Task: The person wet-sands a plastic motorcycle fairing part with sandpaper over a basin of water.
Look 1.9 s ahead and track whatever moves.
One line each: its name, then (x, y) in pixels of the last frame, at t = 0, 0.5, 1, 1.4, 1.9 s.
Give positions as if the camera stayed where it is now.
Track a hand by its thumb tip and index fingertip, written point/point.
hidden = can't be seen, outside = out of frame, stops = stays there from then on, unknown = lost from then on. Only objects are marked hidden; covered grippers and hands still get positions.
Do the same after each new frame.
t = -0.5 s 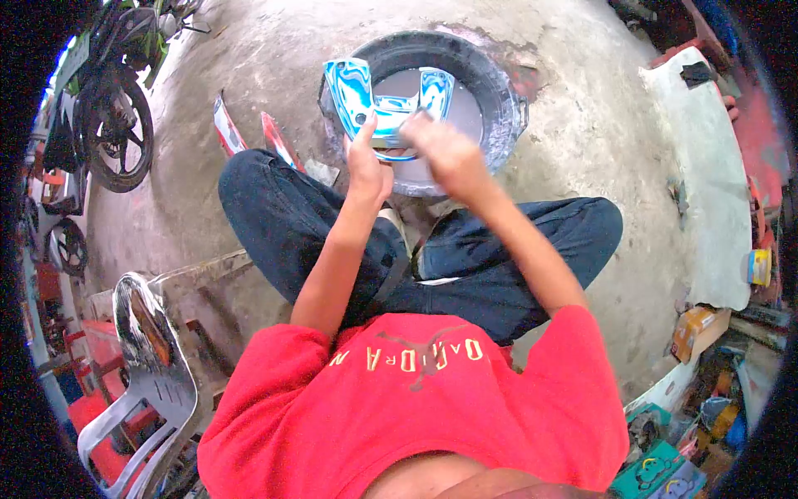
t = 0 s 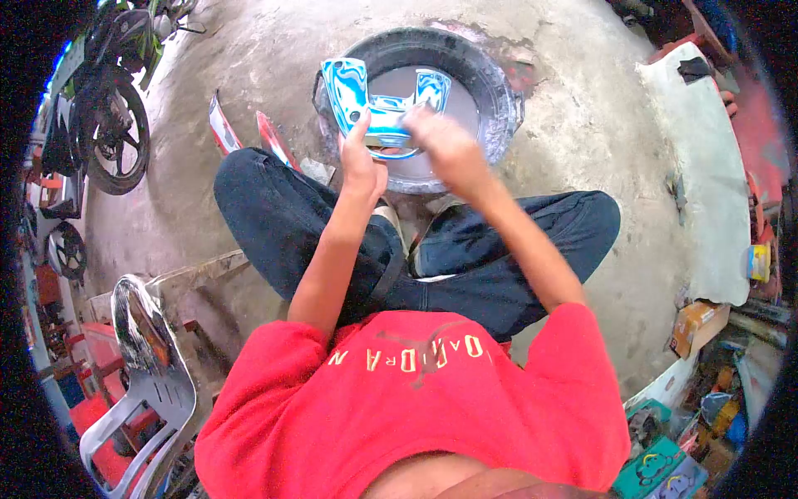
small gray piece of sandpaper: (411, 116) (442, 90) (411, 121) (432, 93) (416, 123)
right hand: (426, 140)/(411, 118) (448, 113)/(438, 89) (421, 150)/(399, 132) (442, 114)/(431, 89) (428, 150)/(409, 130)

